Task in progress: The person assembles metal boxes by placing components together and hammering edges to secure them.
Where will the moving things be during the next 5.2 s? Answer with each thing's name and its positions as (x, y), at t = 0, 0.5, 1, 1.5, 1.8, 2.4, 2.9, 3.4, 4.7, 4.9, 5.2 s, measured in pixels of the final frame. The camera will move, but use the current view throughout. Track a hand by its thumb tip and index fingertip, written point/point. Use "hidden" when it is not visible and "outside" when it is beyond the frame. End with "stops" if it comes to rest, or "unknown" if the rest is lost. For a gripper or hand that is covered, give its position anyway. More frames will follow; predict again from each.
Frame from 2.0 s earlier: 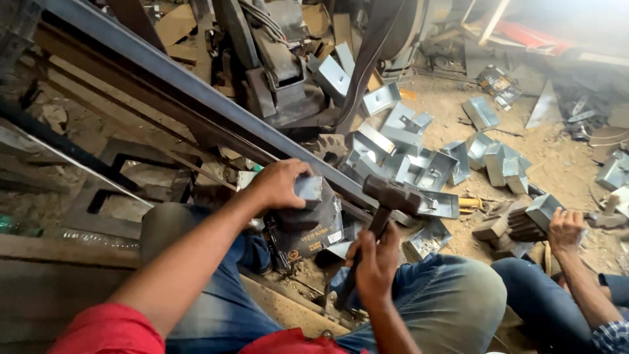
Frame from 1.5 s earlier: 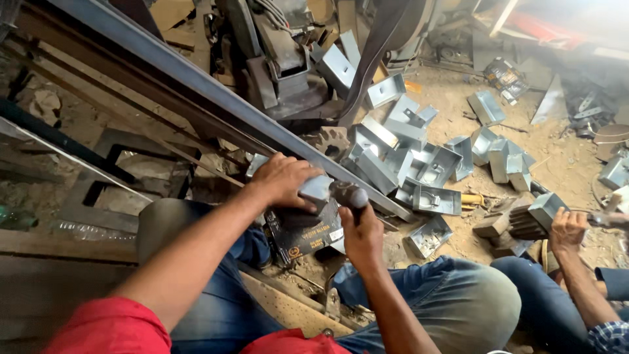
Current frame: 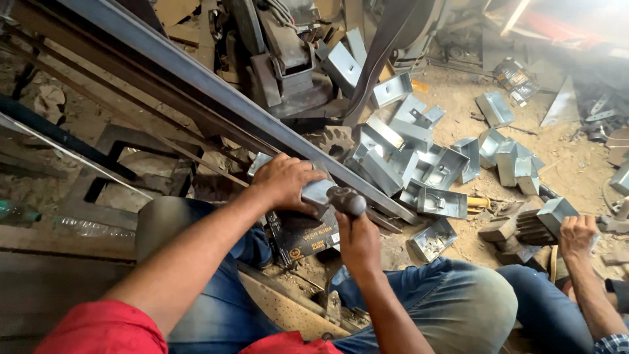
ball-peen hammer with dark handle: (349, 205) (348, 199) (360, 197) (353, 193) (359, 188) (360, 190) (349, 205) (342, 206) (346, 204) (339, 203) (349, 200)
right hand: (342, 211)/(346, 208) (339, 208)/(346, 208) (349, 203)/(353, 205) (344, 198)/(349, 201) (347, 196)/(349, 198) (346, 200)/(350, 201) (337, 215)/(341, 219) (341, 216)/(342, 218) (343, 215)/(340, 215) (334, 212)/(336, 215) (340, 208)/(342, 209)

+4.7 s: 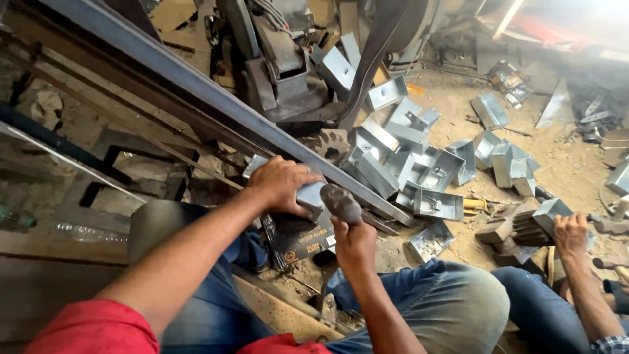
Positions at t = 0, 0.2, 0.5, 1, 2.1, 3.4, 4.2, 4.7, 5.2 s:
ball-peen hammer with dark handle: (342, 206) (335, 205) (344, 202) (348, 191) (358, 204) (347, 206) (342, 207) (351, 202) (348, 201)
left hand: (307, 221)/(319, 180) (308, 222)/(320, 180) (308, 219)/(320, 181) (309, 222)/(319, 182) (311, 195)/(311, 177) (298, 205)/(317, 180) (301, 202)/(313, 181) (300, 204)/(311, 182) (303, 195)/(312, 182)
right hand: (338, 217)/(336, 217) (330, 215)/(332, 217) (336, 210)/(338, 212) (344, 198)/(345, 208) (354, 205)/(350, 217) (354, 206)/(345, 223) (346, 210)/(341, 223) (366, 208)/(344, 216) (361, 194)/(342, 211)

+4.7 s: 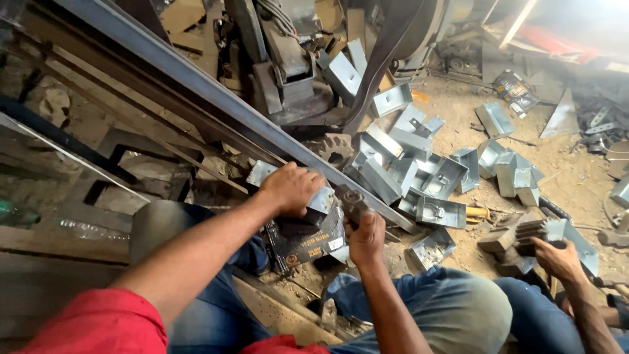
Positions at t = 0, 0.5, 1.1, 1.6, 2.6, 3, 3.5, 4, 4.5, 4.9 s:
galvanized sheet-metal box: (293, 188) (293, 187) (294, 189) (292, 188) (315, 178) (311, 176) (303, 179) (302, 177) (305, 181) (305, 181)
ball-peen hammer with dark handle: (354, 207) (350, 206) (356, 194) (348, 195) (349, 203) (318, 177) (319, 172) (308, 170) (309, 153) (297, 146)
left hand: (303, 207)/(314, 185) (306, 198)/(316, 186) (308, 198)/(314, 187) (306, 202)/(317, 184) (296, 184)/(288, 165) (299, 186)/(287, 164) (301, 187)/(288, 164) (302, 189)/(290, 166) stops
right hand: (369, 214)/(346, 221) (364, 200)/(344, 216) (359, 201)/(346, 202) (361, 193)/(344, 213) (374, 218)/(345, 218) (331, 172)/(323, 204) (317, 177)/(326, 194) (314, 156)/(314, 195) (314, 148)/(316, 184) (293, 144)/(310, 176)

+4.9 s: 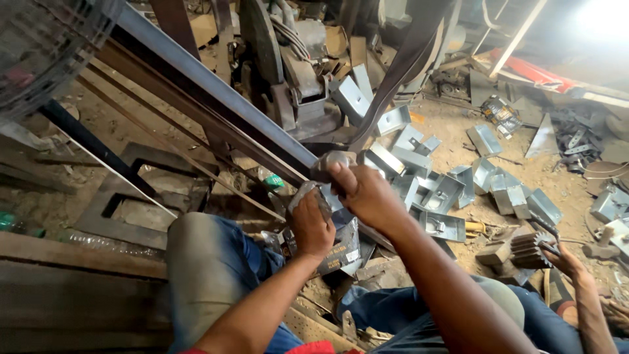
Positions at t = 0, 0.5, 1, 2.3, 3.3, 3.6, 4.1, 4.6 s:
galvanized sheet-metal box: (329, 200) (329, 203) (337, 201) (323, 202) (312, 201) (306, 204) (304, 209) (305, 203)
ball-peen hammer with dark handle: (333, 169) (337, 184) (355, 177) (374, 196) (387, 271) (382, 273) (379, 273) (377, 274)
left hand: (327, 211)/(315, 188) (326, 212)/(315, 189) (320, 209)/(319, 185) (300, 204)/(305, 172) (297, 201)/(298, 186) (297, 210)/(277, 203) (296, 210)/(274, 187) (318, 191)/(321, 192)
right hand: (333, 167)/(341, 196) (339, 177)/(345, 207) (357, 179)/(352, 189) (380, 186)/(374, 211) (387, 242)/(379, 261) (382, 243)/(377, 261) (378, 246)/(373, 262) (376, 244)/(372, 261)

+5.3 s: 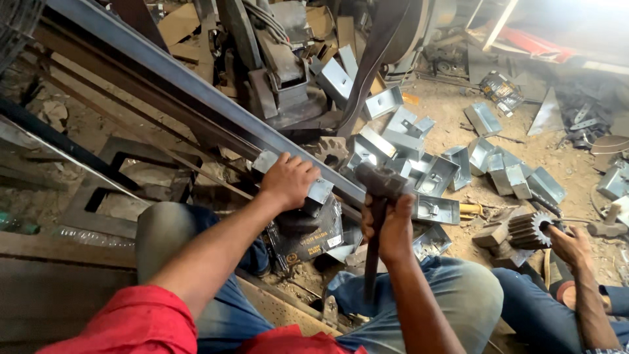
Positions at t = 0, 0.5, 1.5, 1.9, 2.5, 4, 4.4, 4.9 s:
galvanized sheet-metal box: (294, 181) (295, 179) (295, 181) (294, 181) (292, 179) (286, 179) (280, 182) (279, 186)
ball-peen hammer with dark handle: (379, 205) (355, 193) (352, 188) (351, 190) (348, 209) (352, 191) (336, 202) (350, 198)
left hand: (304, 184)/(313, 175) (310, 180)/(312, 177) (312, 180)/(312, 178) (310, 179)/(310, 177) (311, 179)/(311, 177) (302, 183)/(304, 179) (295, 183)/(300, 179) (291, 190)/(297, 177)
right hand: (411, 196)/(368, 208) (357, 202)/(347, 209) (358, 189)/(345, 209) (359, 189)/(346, 208) (353, 223)/(342, 227) (358, 194)/(340, 207) (339, 202)/(326, 225) (354, 201)/(335, 220)

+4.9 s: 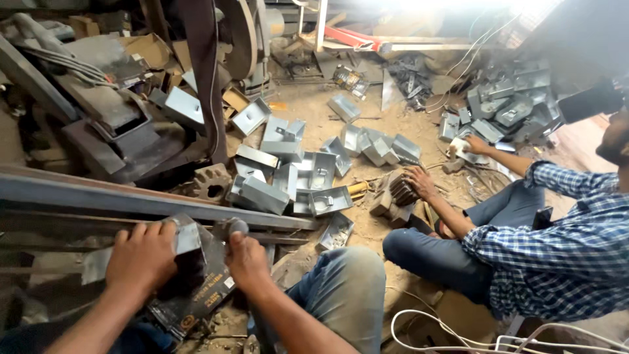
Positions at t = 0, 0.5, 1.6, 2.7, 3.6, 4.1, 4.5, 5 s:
galvanized sheet-metal box: (147, 254) (156, 257) (156, 258) (166, 253) stops
ball-peen hammer with dark handle: (234, 231) (275, 257) (256, 266) (225, 242) (230, 221) (217, 221) (231, 235) (230, 238)
left hand: (164, 252)/(166, 234) (165, 243)/(168, 228) (156, 240)/(158, 240) (166, 234)/(162, 239) stops
right hand: (237, 233)/(229, 259) (294, 227)/(266, 253) (267, 234)/(247, 265) (225, 241)/(229, 257) (237, 226)/(230, 246) (223, 225)/(224, 245) (232, 248)/(230, 256) (228, 260)/(228, 258)

